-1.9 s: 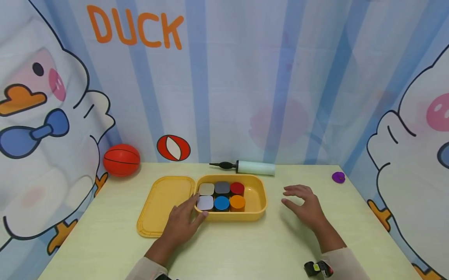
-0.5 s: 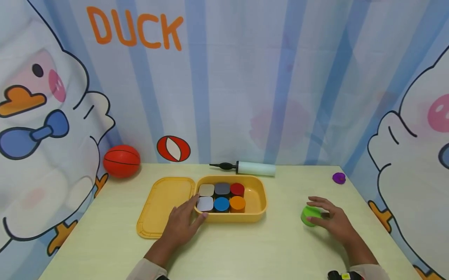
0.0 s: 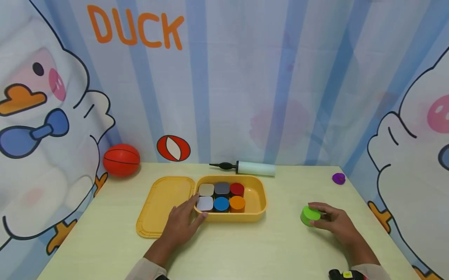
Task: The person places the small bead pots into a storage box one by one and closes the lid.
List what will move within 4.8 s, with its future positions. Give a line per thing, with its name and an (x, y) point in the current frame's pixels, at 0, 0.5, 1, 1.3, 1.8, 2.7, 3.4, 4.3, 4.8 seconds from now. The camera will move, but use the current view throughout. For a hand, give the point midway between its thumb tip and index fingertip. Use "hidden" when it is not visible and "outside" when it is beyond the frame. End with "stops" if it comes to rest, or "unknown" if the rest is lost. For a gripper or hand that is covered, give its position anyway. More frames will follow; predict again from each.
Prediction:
green-lidded bead pot: (310, 215) (310, 216) (310, 213) (307, 207) (301, 201) (278, 188) (262, 188) (253, 194) (252, 195)
right hand: (301, 207) (301, 208) (303, 204) (301, 202) (296, 195) (275, 185) (259, 184) (251, 188) (249, 190)

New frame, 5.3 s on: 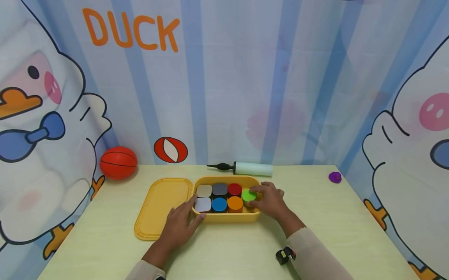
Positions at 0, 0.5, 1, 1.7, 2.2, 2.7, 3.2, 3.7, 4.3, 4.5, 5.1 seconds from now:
left hand: (203, 199) (203, 199) (201, 197) (170, 190) (161, 193) (159, 196) (159, 198) (161, 199) (163, 201) (163, 202) (160, 196)
right hand: (246, 192) (246, 193) (246, 187) (226, 186) (206, 188) (184, 202) (174, 212) (172, 221) (172, 218) (172, 218) (167, 219)

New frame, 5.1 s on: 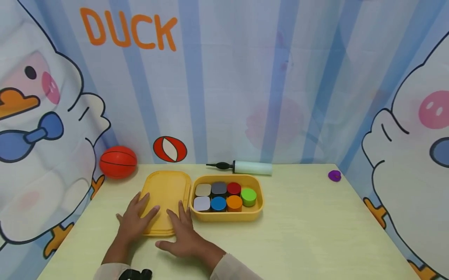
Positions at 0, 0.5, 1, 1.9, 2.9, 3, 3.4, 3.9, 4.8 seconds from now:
yellow storage box lid: (164, 202) (159, 191) (174, 182) (200, 171) (231, 183) (233, 185) (235, 186) (230, 178) (230, 170)
left hand: (159, 195) (154, 189) (169, 183) (193, 176) (201, 170) (203, 171) (208, 176) (198, 168) (203, 166)
right hand: (166, 218) (166, 209) (187, 193) (211, 187) (256, 184) (259, 184) (263, 179) (261, 169) (259, 165)

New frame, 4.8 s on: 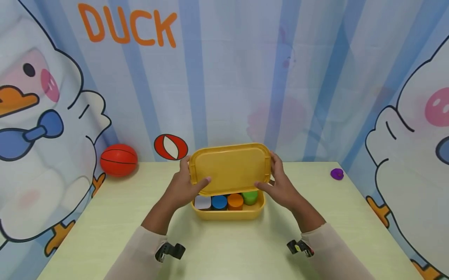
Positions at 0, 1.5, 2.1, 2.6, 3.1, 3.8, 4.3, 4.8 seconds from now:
yellow storage box lid: (231, 169) (233, 176) (233, 178) (229, 180) (229, 181) (229, 187) (229, 190) (229, 192)
left hand: (203, 165) (206, 173) (207, 179) (203, 181) (203, 183) (204, 187) (203, 190) (203, 192)
right hand: (260, 164) (260, 173) (259, 179) (256, 182) (257, 183) (256, 191) (255, 193) (255, 194)

